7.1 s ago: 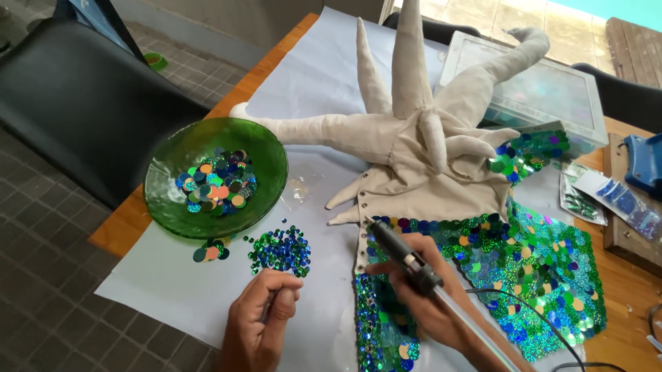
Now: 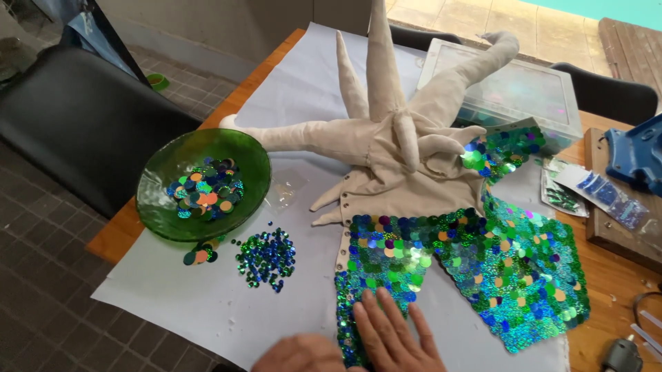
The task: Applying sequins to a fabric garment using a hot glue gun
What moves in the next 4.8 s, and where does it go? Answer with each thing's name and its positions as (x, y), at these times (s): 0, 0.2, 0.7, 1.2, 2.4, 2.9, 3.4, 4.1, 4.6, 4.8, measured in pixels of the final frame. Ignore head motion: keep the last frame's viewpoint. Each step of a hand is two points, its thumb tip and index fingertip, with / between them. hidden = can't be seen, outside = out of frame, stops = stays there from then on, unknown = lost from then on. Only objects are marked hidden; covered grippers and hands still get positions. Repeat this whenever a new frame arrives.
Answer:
left hand: outside/(347, 357) (314, 333)/(327, 324) (347, 347)/(345, 301) (343, 337)/(346, 299) (342, 341)/(343, 301) (341, 337)/(343, 302) (338, 338)/(344, 312) (352, 355)/(350, 323) (346, 353)/(349, 317) (346, 353)/(343, 326)
right hand: (344, 368)/(355, 302) (361, 342)/(352, 301) (353, 339)/(351, 299) (344, 335)/(352, 288) (360, 288)/(362, 264) (364, 279)/(361, 281) (393, 330)/(379, 312) (377, 350)/(380, 342) (351, 342)/(353, 321) (346, 331)/(348, 331)

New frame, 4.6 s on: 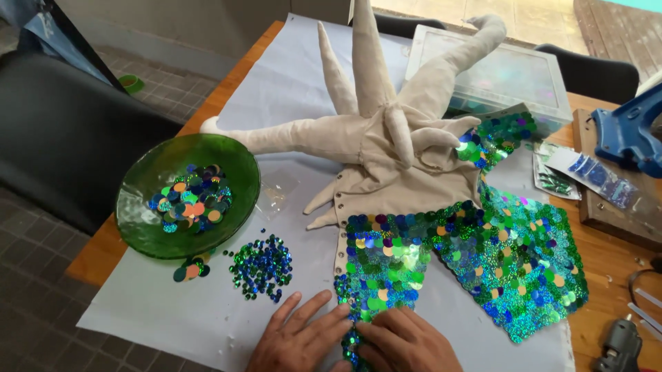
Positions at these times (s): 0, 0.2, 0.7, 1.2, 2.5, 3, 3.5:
left hand: (351, 359)/(351, 322) (352, 359)/(346, 331) (353, 370)/(353, 338) (354, 371)/(357, 348) (352, 365)/(354, 350) (363, 336)/(355, 339) (362, 332)/(350, 349)
right hand: (356, 346)/(355, 324) (349, 336)/(352, 335) (451, 324)/(475, 336) (378, 357)/(365, 353) (383, 363)/outside unknown

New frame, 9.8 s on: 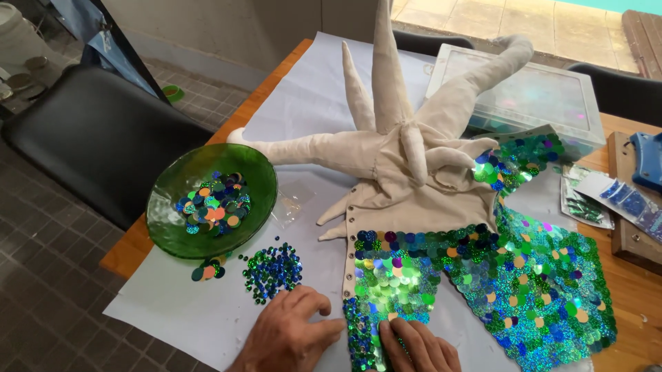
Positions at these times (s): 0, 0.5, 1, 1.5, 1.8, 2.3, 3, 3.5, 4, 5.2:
left hand: (337, 329)/(341, 323) (347, 313)/(348, 318) (324, 336)/(318, 350) (326, 354)/(326, 351) (326, 344)/(334, 340) (338, 349)/(344, 341) (357, 368)/(358, 351) (356, 348)/(357, 348) (365, 342)/(353, 348) (313, 340)/(306, 343)
right hand: (387, 342)/(382, 323) (365, 367)/(382, 324) (374, 361)/(383, 329) (354, 361)/(350, 342) (360, 356)/(354, 344) (351, 365)/(364, 355) (365, 370)/(375, 331) (367, 367)/(374, 328) (373, 365)/(375, 330) outside/(353, 340)

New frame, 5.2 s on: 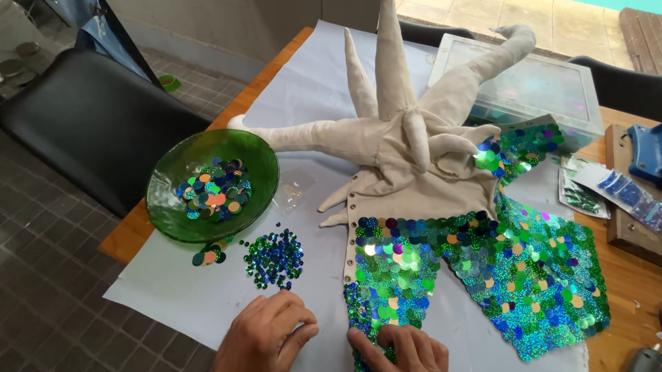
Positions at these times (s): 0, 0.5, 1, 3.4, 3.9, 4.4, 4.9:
left hand: (316, 323)/(309, 325) (320, 327)/(315, 327) (339, 329)/(332, 328) unknown
right hand: (344, 357)/(355, 324) (357, 352)/(363, 328) (360, 344)/(356, 330) unknown

